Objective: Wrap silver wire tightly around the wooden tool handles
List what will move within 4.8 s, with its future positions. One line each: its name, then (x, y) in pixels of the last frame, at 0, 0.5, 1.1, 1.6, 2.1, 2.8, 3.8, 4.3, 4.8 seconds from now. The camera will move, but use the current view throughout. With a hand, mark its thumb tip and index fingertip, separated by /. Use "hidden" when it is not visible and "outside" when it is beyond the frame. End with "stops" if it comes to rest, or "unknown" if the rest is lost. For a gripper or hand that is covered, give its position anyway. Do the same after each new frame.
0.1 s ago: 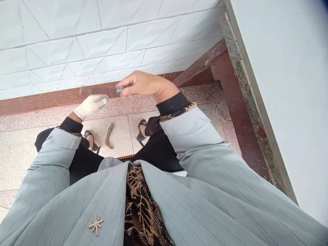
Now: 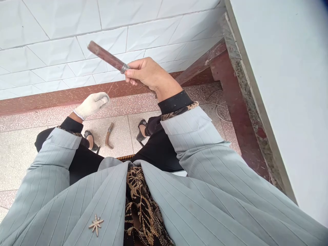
reddish-brown wooden handle: (123, 68) (124, 90) (117, 106) (122, 88) (116, 98) (126, 113) (125, 114) (116, 101) (128, 127)
coil of silver wire: (107, 100) (112, 110) (105, 101) (114, 113) (113, 112) (112, 112) (108, 110) (112, 118) (116, 123)
left hand: (107, 101)/(108, 105) (113, 109)/(111, 113) (107, 102)/(106, 105) (116, 113)/(114, 117) (107, 104)/(106, 107) (113, 112)/(111, 116) (107, 109)/(108, 112) (112, 117)/(112, 122) (115, 124)/(115, 127)
right hand: (120, 78)/(120, 84) (124, 95)/(127, 92) (119, 107)/(119, 109) (122, 94)/(125, 92) (119, 103)/(121, 105) (131, 113)/(132, 113) (130, 114)/(129, 113) (117, 106)/(115, 109) (132, 127)/(133, 127)

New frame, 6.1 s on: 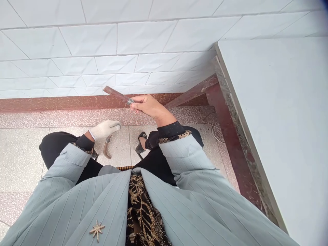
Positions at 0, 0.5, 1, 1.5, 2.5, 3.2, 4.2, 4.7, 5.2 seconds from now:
reddish-brown wooden handle: (130, 101) (126, 130) (130, 95) (126, 130) (127, 114) (128, 135) (127, 135) (131, 109) (127, 130)
coil of silver wire: (118, 127) (116, 127) (118, 128) (112, 118) (116, 122) (117, 124) (118, 122) (124, 130) (116, 122)
left hand: (120, 127)/(119, 130) (118, 128)/(117, 131) (120, 128)/(120, 131) (112, 116)/(112, 120) (117, 121)/(118, 124) (119, 123)/(120, 126) (120, 122)/(120, 125) (125, 130)/(125, 133) (119, 122)/(118, 126)
right hand: (129, 105)/(130, 108) (130, 132)/(130, 132) (128, 101)/(128, 104) (130, 132)/(130, 134) (128, 120)/(127, 121) (132, 136)/(134, 138) (134, 137)/(133, 139) (133, 112)/(134, 112) (131, 132)/(133, 133)

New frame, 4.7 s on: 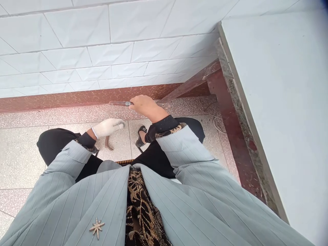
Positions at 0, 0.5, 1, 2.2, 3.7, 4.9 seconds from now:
reddish-brown wooden handle: (128, 104) (124, 126) (129, 106) (130, 119) (126, 99) (126, 116)
coil of silver wire: (121, 126) (114, 118) (122, 127) (113, 114) (116, 119) (116, 122)
left hand: (123, 126)/(123, 128) (116, 118)/(115, 122) (123, 127)/(121, 129) (113, 112)/(113, 117) (119, 119)/(116, 123) (118, 122)/(116, 125)
right hand: (130, 107)/(132, 106) (129, 127)/(131, 129) (132, 109)/(132, 108) (135, 120)/(135, 120) (128, 104)/(127, 106) (129, 117)/(129, 116)

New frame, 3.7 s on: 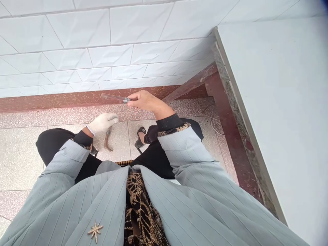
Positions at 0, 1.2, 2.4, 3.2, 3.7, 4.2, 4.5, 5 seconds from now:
reddish-brown wooden handle: (126, 100) (125, 117) (126, 138) (127, 125) (124, 108) (124, 138) (126, 100) (129, 122)
coil of silver wire: (115, 120) (115, 123) (109, 123) (115, 127) (116, 126) (116, 129) (114, 121) (117, 127)
left hand: (118, 120)/(115, 124) (117, 123)/(115, 126) (109, 122)/(108, 123) (116, 127)/(115, 129) (117, 125)/(116, 129) (117, 129)/(116, 130) (116, 122)/(115, 126) (117, 127)/(115, 129)
right hand: (127, 105)/(127, 107) (128, 118)/(128, 117) (132, 139)/(131, 141) (131, 125)/(131, 125) (126, 111)/(126, 112) (129, 136)/(131, 137) (124, 106)/(126, 111) (132, 123)/(133, 121)

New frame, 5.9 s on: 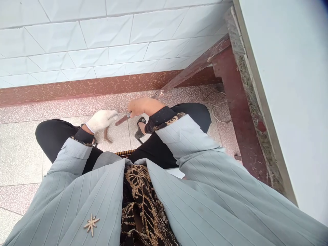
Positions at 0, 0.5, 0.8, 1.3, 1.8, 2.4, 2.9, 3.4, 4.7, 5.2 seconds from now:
reddish-brown wooden handle: (128, 116) (126, 78) (126, 101) (119, 104) (125, 103) (120, 84) (126, 119) (120, 88) (123, 94) (119, 107)
coil of silver wire: (115, 117) (113, 112) (113, 115) (107, 113) (114, 115) (112, 111) (115, 117) (112, 112) (118, 118) (115, 115)
left hand: (117, 117)/(115, 120) (115, 113)/(113, 118) (114, 115)/(113, 117) (110, 108)/(110, 113) (116, 115)/(114, 119) (114, 111)/(113, 115) (116, 117)/(114, 121) (114, 111)/(113, 115) (120, 118)/(118, 122) (109, 108)/(107, 113)
right hand: (132, 116)/(133, 116) (123, 86)/(124, 90) (127, 104)/(129, 102) (122, 108)/(123, 110) (127, 107)/(128, 104) (119, 93)/(121, 98) (131, 119)/(131, 119) (120, 93)/(119, 97) (124, 99)/(126, 99) (123, 111)/(121, 113)

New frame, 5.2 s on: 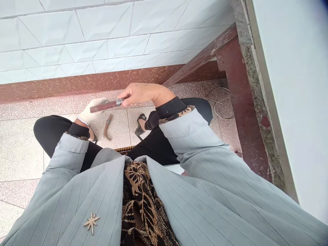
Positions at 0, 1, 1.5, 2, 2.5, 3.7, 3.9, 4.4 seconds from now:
reddish-brown wooden handle: (118, 103) (118, 75) (125, 107) (116, 76) (124, 118) (114, 87) (113, 64) (114, 47)
coil of silver wire: (114, 111) (107, 105) (113, 113) (108, 105) (106, 108) (107, 99) (106, 101) (99, 92)
left hand: (109, 104)/(107, 109) (110, 103)/(109, 109) (114, 113)/(112, 117) (111, 104)/(109, 110) (108, 105)/(106, 110) (101, 91)/(111, 92) (96, 87)/(109, 82) (104, 88)/(104, 84)
right hand: (122, 107)/(121, 109) (116, 84)/(117, 88) (129, 108)/(128, 106) (115, 83)/(117, 88) (129, 116)/(127, 118) (113, 94)/(110, 93) (109, 71)/(106, 77) (104, 54)/(97, 63)

